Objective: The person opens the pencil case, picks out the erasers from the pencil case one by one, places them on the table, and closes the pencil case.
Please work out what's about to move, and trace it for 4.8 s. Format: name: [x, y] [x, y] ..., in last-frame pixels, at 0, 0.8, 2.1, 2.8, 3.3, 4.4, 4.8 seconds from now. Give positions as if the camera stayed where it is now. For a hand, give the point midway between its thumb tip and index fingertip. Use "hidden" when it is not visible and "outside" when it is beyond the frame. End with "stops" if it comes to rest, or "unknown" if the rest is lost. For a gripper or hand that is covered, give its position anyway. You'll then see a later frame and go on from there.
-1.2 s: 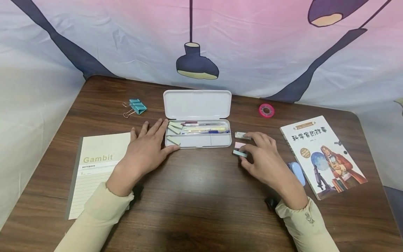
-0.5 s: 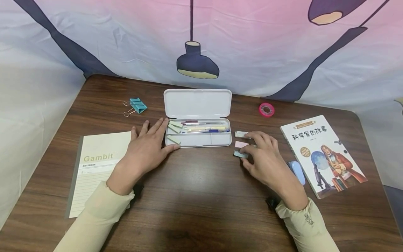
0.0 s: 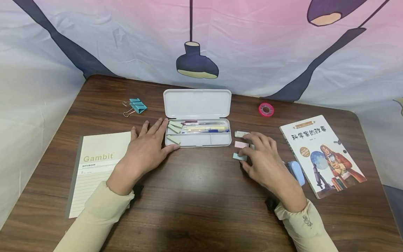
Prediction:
pale green eraser: [174, 141] [174, 141] [174, 141] [173, 140] [174, 136] [236, 140] [256, 151]
right hand: [238, 161] [232, 158] [170, 140] [170, 141] [171, 139] [234, 143] [254, 154]

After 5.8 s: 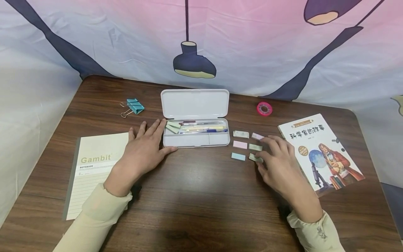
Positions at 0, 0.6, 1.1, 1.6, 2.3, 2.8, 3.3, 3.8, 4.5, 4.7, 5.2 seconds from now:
pale green eraser: [174, 125] [174, 125] [174, 125] [174, 125] [174, 125] [174, 125] [174, 125] [177, 122] [220, 146] [227, 155] [237, 167]
right hand: [254, 162] [253, 162] [244, 158] [208, 142] [173, 124] [171, 125] [173, 125] [176, 125] [219, 148] [226, 158] [236, 169]

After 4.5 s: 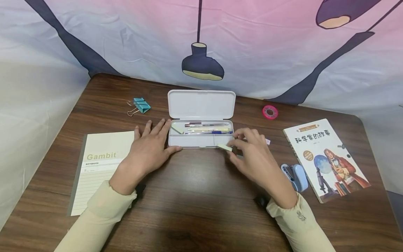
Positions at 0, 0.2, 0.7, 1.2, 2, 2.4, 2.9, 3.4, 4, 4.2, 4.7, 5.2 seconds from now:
pale green eraser: [225, 148] [232, 157] [241, 169] [241, 171] [241, 173] [240, 173] hidden hidden hidden hidden hidden hidden
pale green eraser: [177, 129] [177, 129] [177, 129] [177, 129] [177, 129] [177, 129] [177, 129] [177, 129] [177, 127] [176, 127] [191, 130] [225, 148]
right hand: [224, 150] [231, 159] [241, 171] [242, 175] [242, 179] [239, 176] [202, 146] [176, 128] [173, 129] [173, 129] [187, 132] [219, 150]

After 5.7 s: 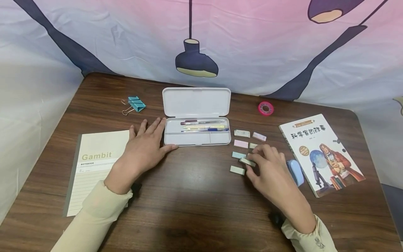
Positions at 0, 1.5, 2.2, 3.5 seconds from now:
pale green eraser: [247, 162] [254, 173] stops
right hand: [243, 164] [251, 177] [238, 144] unknown

